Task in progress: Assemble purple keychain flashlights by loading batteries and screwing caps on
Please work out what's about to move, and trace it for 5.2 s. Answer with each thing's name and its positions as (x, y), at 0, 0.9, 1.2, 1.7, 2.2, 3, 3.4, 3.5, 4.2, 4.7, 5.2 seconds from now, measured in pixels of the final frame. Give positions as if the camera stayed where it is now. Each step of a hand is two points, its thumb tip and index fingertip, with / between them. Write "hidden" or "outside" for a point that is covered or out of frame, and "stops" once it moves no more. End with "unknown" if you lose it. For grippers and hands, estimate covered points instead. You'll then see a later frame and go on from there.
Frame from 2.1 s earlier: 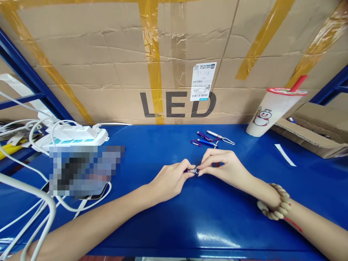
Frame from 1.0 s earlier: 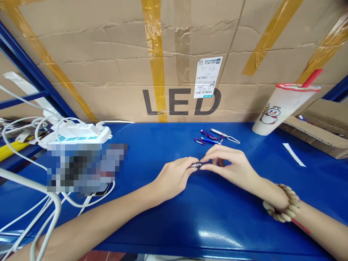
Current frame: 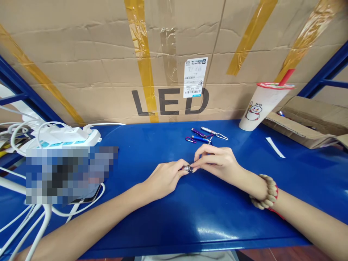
left hand: (186, 169)/(188, 173) (186, 169)/(189, 172) (185, 167)/(191, 164) (186, 166)/(190, 170) (185, 170)/(184, 174) (186, 167)/(190, 163) (185, 166)/(191, 164) (184, 165)/(189, 164) (185, 167)/(190, 169) (186, 170)/(188, 171) (186, 168)/(190, 168)
right hand: (196, 164)/(192, 167) (190, 165)/(192, 167) (186, 165)/(192, 169) (191, 168)/(192, 166) (188, 169)/(191, 168) (186, 169)/(195, 172) (186, 165)/(194, 166) (188, 163)/(192, 160) (196, 163)/(190, 166) (187, 168)/(191, 169) (188, 166)/(191, 166)

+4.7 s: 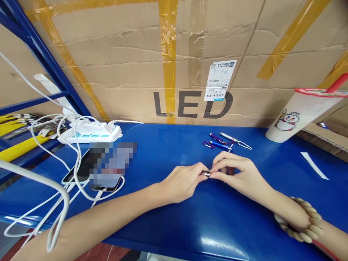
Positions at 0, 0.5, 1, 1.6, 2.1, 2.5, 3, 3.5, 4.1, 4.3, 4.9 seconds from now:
left hand: (205, 175)/(207, 177) (205, 173)/(209, 174) (203, 169)/(207, 171) (204, 171)/(207, 175) (203, 173)/(208, 176) (204, 173)/(210, 173) (204, 174)/(209, 171) (204, 175)/(208, 173) (203, 173)/(206, 173) (203, 172)/(207, 172) (203, 170)/(207, 170)
right hand: (209, 174)/(211, 175) (209, 172)/(211, 173) (215, 170)/(210, 168) (225, 167)/(213, 170) (223, 168)/(213, 171) (223, 166)/(215, 171) (218, 168)/(213, 170) (213, 171)/(211, 173) (208, 171)/(211, 173) (208, 170)/(212, 172) (208, 169)/(210, 170)

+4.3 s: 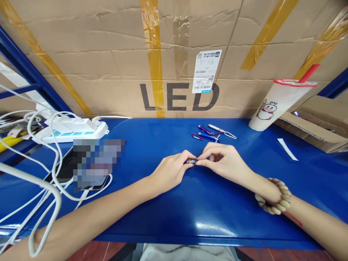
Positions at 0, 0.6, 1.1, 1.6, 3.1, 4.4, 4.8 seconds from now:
left hand: (191, 163)/(195, 162) (191, 160)/(194, 160) (189, 158)/(192, 155) (190, 161)/(195, 163) (191, 161)/(195, 159) (191, 165)/(191, 167) (190, 158)/(190, 159)
right hand: (195, 160)/(199, 162) (195, 159)/(197, 160) (200, 155)/(198, 149) (205, 158)/(198, 160) (197, 160)/(199, 159) (193, 163)/(196, 165) (194, 157)/(195, 153)

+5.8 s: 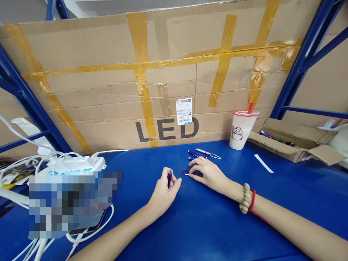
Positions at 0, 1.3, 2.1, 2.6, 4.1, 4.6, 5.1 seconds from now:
purple flashlight body: (169, 178) (173, 183) (175, 184) (179, 183) (177, 181) (187, 167) (189, 164)
flashlight cap with purple carabiner: (186, 173) (185, 185) (184, 182) (185, 172) (188, 182) (197, 170) hidden
left hand: (181, 177)/(175, 180) (180, 179)/(176, 185) (182, 180)/(179, 187) (183, 183)/(183, 183) (178, 183)/(178, 179) stops
right hand: (190, 174)/(190, 175) (182, 190)/(184, 191) (183, 185)/(187, 192) (189, 176)/(182, 172) (184, 183)/(180, 180) (195, 169)/(194, 169) (197, 166)/(197, 157)

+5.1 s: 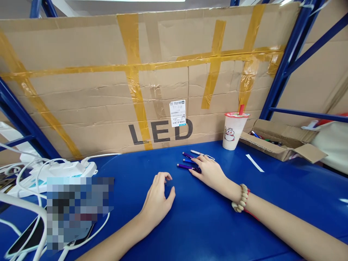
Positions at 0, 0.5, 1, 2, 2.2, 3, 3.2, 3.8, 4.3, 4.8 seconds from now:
purple flashlight body: (184, 166) (184, 166) (185, 166) (184, 166) (184, 166) (182, 168) (179, 174) (174, 188) (164, 178) hidden
flashlight cap with purple carabiner: hidden hidden hidden hidden hidden hidden (192, 173) (184, 182) (173, 178) (149, 172)
blue keychain flashlight: (189, 162) (186, 163) (186, 163) (185, 164) (185, 164) (184, 166) (180, 172) (174, 185) (164, 175) hidden
purple keychain flashlight: (188, 156) (188, 156) (187, 156) (186, 161) (186, 161) (184, 164) (181, 169) (175, 182) hidden hidden
silver keychain flashlight: (198, 153) (198, 153) (198, 153) (195, 152) (195, 153) (185, 161) (180, 167) (175, 178) hidden hidden
left hand: (171, 186)/(172, 181) (170, 186)/(172, 181) (170, 187)/(173, 182) (171, 187)/(172, 182) (171, 187)/(173, 182) (171, 187)/(173, 183) (171, 187)/(174, 182) (177, 187)/(178, 170) (162, 179)/(163, 170) (135, 177)/(140, 165)
right hand: (191, 168)/(191, 159) (190, 168)/(189, 163) (187, 171)/(185, 157) (190, 163)/(196, 151) (191, 163)/(194, 152) (186, 171)/(185, 158) (183, 177)/(180, 164) (179, 191)/(172, 177) (180, 182)/(174, 173) (180, 182)/(174, 175)

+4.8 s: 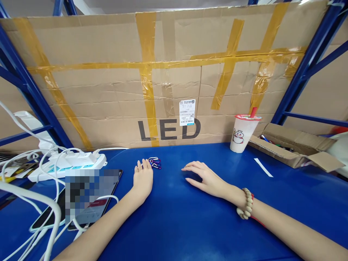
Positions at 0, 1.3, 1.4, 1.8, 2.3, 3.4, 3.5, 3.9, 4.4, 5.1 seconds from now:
purple flashlight body: hidden (144, 170) (144, 170) (144, 170) (144, 170) (160, 172) (166, 177) (176, 183) (178, 181) (182, 184)
flashlight cap with purple carabiner: (157, 167) (154, 166) (154, 166) (154, 166) (154, 166) (168, 171) (175, 176) (192, 183) (193, 181) (193, 183)
left hand: (143, 171)/(147, 160) (133, 157)/(122, 152) (131, 159)/(118, 156) (117, 163)/(101, 162) (128, 158)/(117, 156) (160, 175)/(164, 170) (167, 179)/(171, 172) (178, 184)/(175, 182) (176, 182)/(177, 178) (181, 185)/(180, 186)
right hand: (187, 179)/(181, 172) (187, 178)/(182, 173) (187, 179)/(182, 173) (187, 179)/(182, 174) (188, 179)/(182, 176) (187, 179)/(181, 175) (186, 180)/(180, 174) (182, 186)/(179, 184) (183, 183)/(181, 178) (182, 187)/(179, 185)

